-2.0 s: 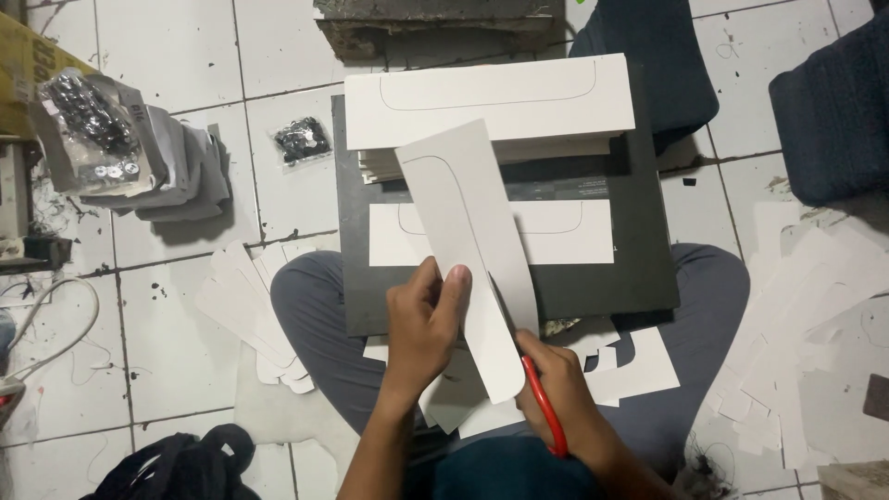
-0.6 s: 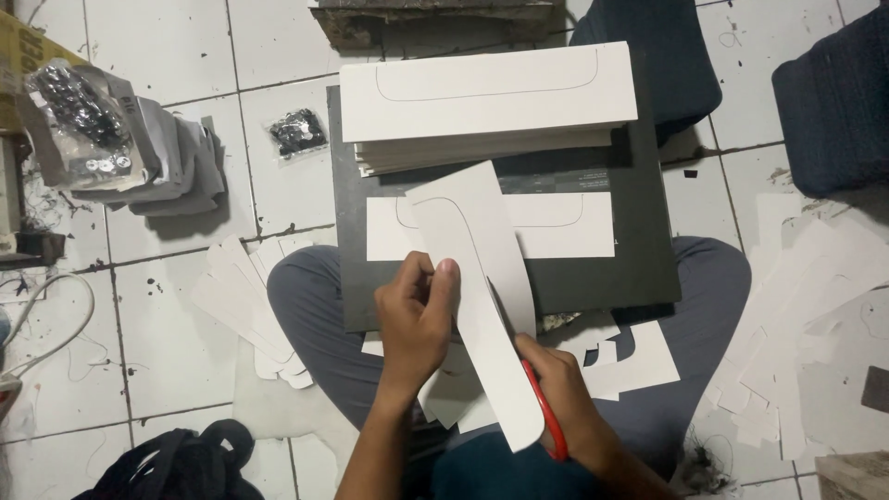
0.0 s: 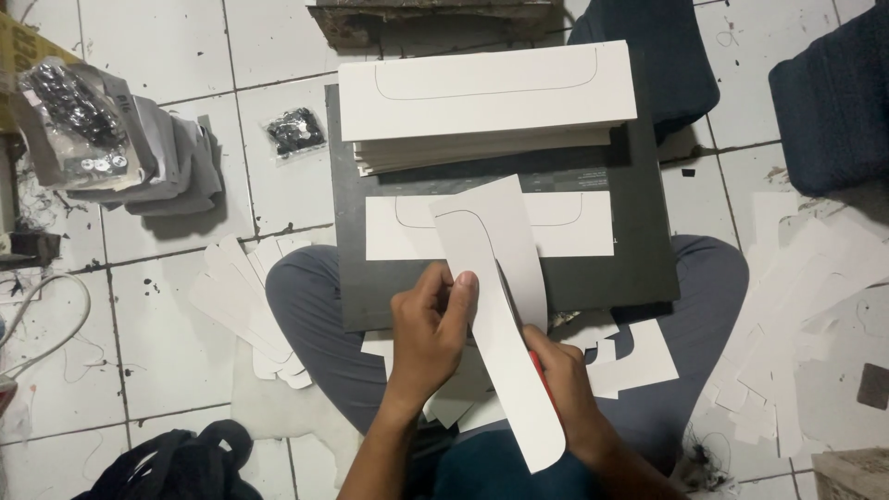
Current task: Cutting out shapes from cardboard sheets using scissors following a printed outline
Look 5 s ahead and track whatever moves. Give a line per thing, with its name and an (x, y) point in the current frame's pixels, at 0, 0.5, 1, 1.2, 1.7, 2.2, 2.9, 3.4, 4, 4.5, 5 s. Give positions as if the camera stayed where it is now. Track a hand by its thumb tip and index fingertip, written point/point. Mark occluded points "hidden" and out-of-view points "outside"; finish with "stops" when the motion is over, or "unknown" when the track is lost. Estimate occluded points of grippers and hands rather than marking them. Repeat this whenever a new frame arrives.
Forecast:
scissors with red and yellow handles: (533, 361) (531, 361) (533, 344) (534, 344) (538, 342) (540, 339) (540, 340) (538, 343) (553, 332) (545, 332) (543, 335)
white cardboard sheet with rounded outline: (495, 317) (492, 322) (513, 359) (514, 359) (521, 365) (518, 368) (501, 371) (477, 374) (501, 323) (467, 328) (448, 350)
left hand: (471, 279)/(464, 307) (463, 276)/(466, 301) (483, 285)/(486, 311) (484, 286)/(489, 307) (495, 289)/(496, 317) (501, 292)/(498, 319) (501, 298)/(503, 320) (492, 300)/(488, 323) (500, 320)/(507, 306) (483, 316)/(502, 290) (517, 314)/(506, 328)
right hand: (501, 360)/(500, 348) (498, 365)/(501, 360) (513, 347)/(509, 336) (518, 345)/(514, 332) (513, 343)/(512, 327) (520, 336)/(512, 332) (524, 336)/(514, 348) (519, 339)/(512, 354) (545, 326)/(522, 335) (540, 326)/(508, 327) (529, 337)/(507, 343)

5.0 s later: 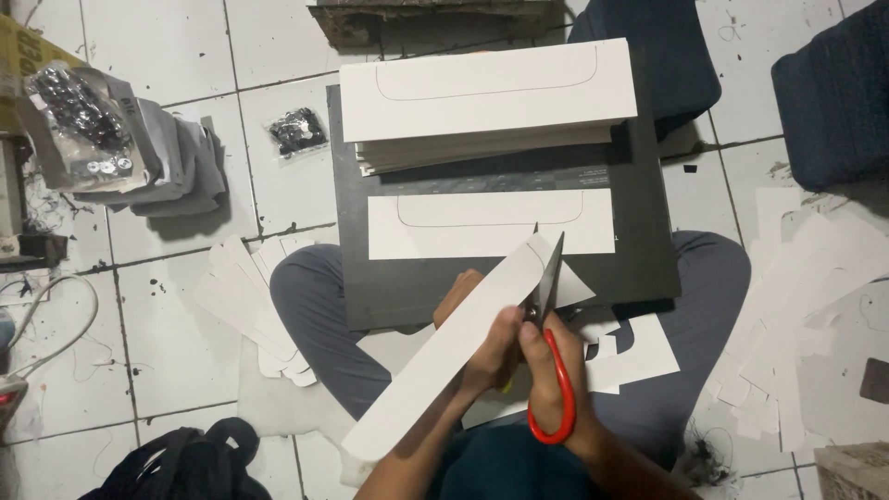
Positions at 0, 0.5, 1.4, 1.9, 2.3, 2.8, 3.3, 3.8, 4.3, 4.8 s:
white cardboard sheet with rounded outline: (447, 347) (458, 369) (445, 372) (431, 363) (419, 352) (406, 362) (400, 364) (384, 349) (377, 338) (370, 331)
left hand: (516, 310)/(505, 324) (509, 305)/(514, 329) (511, 307)/(506, 331) (504, 303)/(501, 328) (497, 300)/(486, 329) (508, 292)/(508, 325) (510, 294)/(505, 321) (501, 293)/(492, 323) (498, 292)/(489, 319) (493, 291)/(486, 320)

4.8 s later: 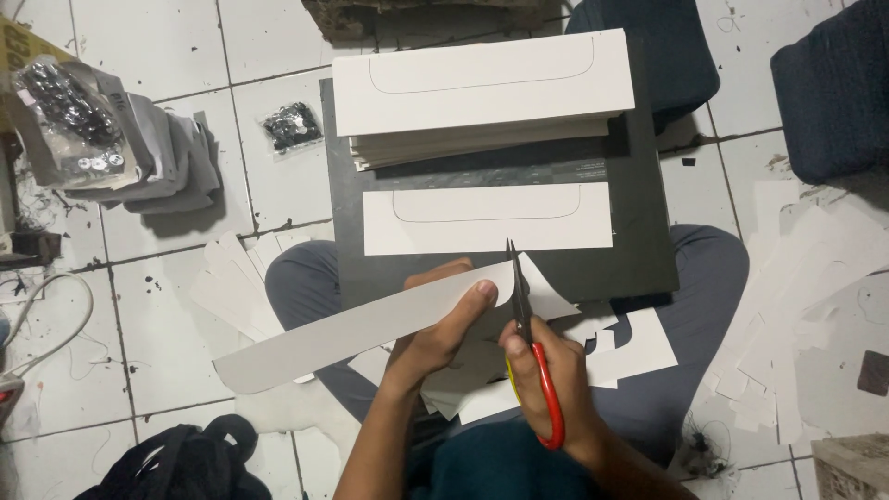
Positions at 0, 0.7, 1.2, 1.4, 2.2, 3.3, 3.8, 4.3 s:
scissors with red and yellow handles: (528, 340) (542, 327) (484, 331) (479, 331) (571, 343) (563, 318) (596, 309) (570, 309)
white cardboard sheet with rounded outline: (364, 328) (417, 258) (229, 289) (194, 317) hidden hidden hidden hidden
white cardboard sheet with rounded outline: (488, 219) (488, 219) (488, 219) (488, 219) (488, 219) (415, 183) (449, 254) (404, 262)
left hand: (488, 287)/(482, 316) (488, 301)/(486, 319) (277, 331)/(271, 319) (211, 359)/(216, 350) (534, 369)/(534, 332) (412, 221)/(412, 235) (429, 284)/(416, 288) (475, 274)/(492, 297)
right hand: (517, 339)/(501, 352) (522, 320)/(522, 339) (467, 326)/(459, 334) (461, 327)/(452, 333) (545, 346)/(538, 330) (548, 317)/(533, 293) (599, 296)/(572, 319) (556, 307)/(533, 292)

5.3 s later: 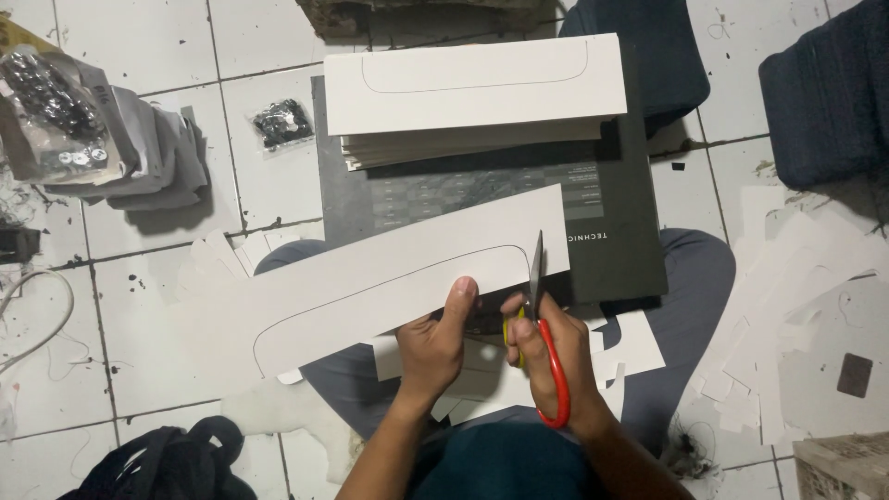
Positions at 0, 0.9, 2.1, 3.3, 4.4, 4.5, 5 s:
scissors with red and yellow handles: (536, 324) (530, 324) (515, 324) (510, 329) (502, 337) stops
white cardboard sheet with rounded outline: (396, 282) (358, 275) (353, 222) (356, 187) (378, 163) stops
left hand: (466, 288)/(480, 296) (457, 283)/(469, 289) (472, 273)/(464, 317) (463, 270)/(455, 311) (449, 274)/(436, 306) (449, 274)/(436, 307) (440, 278)/(425, 307)
right hand: (523, 322)/(500, 317) (517, 325)/(499, 331) (504, 322)/(486, 328) (501, 324)/(480, 334) (489, 336)/(476, 352) (491, 336)/(475, 353) (487, 340)/(478, 361)

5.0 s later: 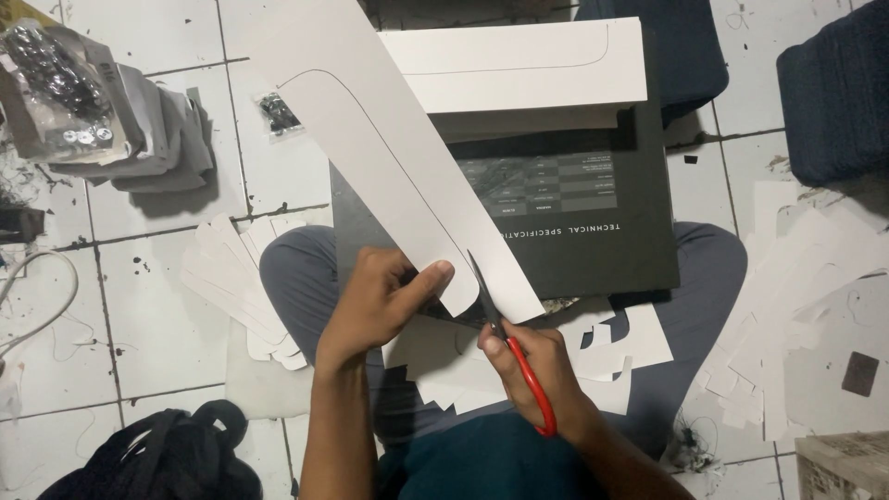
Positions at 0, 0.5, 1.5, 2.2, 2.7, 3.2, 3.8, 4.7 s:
scissors with red and yellow handles: (503, 336) (502, 337) (492, 340) (515, 331) (516, 331) (517, 331) (514, 333) (522, 342)
white cardboard sheet with rounded outline: (393, 151) (396, 152) (443, 146) (471, 173) (475, 172) (464, 177) (465, 230) (469, 239)
left hand: (448, 272)/(431, 302) (447, 278)/(432, 298) (434, 230)/(422, 265) (470, 266)/(452, 302) (473, 266)/(459, 302) (464, 264)/(463, 297) (455, 263)/(441, 300) (461, 265)/(465, 294)
right hand: (493, 336)/(483, 356) (490, 341)/(484, 359) (495, 339)/(465, 356) (496, 335)/(495, 343) (501, 331)/(496, 346) (498, 335)/(499, 343) (499, 343)/(490, 322) (495, 348)/(497, 346)

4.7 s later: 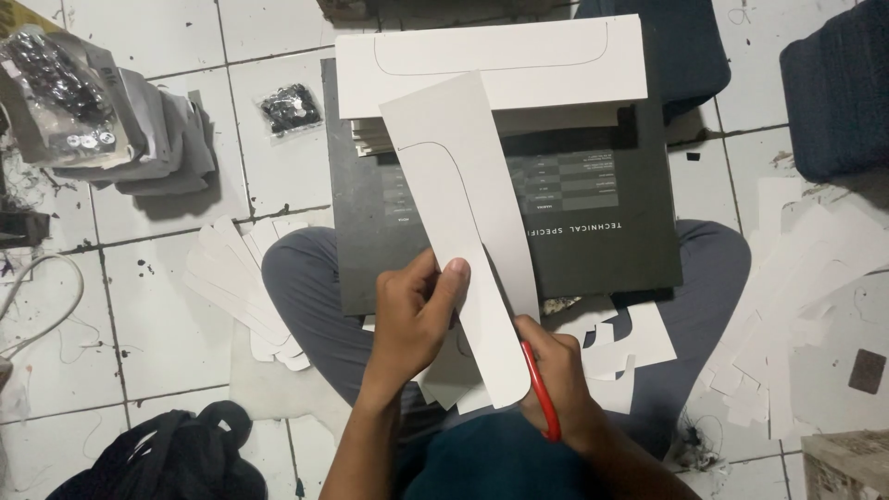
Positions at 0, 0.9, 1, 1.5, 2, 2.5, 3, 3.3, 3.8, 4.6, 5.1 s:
scissors with red and yellow handles: (522, 342) (529, 342) (529, 342) (525, 351) (528, 335) stops
white cardboard sheet with rounded outline: (468, 239) (493, 294) (493, 294) (487, 304) (507, 332) (508, 333) (512, 345) (510, 349) (513, 351) (491, 349) (470, 343)
left hand: (461, 265)/(464, 294) (467, 263)/(458, 299) (467, 264)/(460, 300) (447, 248)/(453, 278) (471, 270)/(465, 305) (475, 271)/(470, 305) (484, 282)/(474, 314) (490, 288)/(475, 322) (494, 288)/(486, 320) (489, 290)/(473, 318) (478, 282)/(465, 309)
right hand: (496, 348)/(498, 346) (488, 353)/(495, 343) (492, 351)/(498, 340) (488, 360)/(495, 354) (500, 339)/(500, 329) (497, 337)/(500, 326) (506, 331)/(504, 313) (522, 326)/(506, 310) (525, 325)/(512, 306) (518, 327)/(508, 337) (515, 327)/(505, 337)

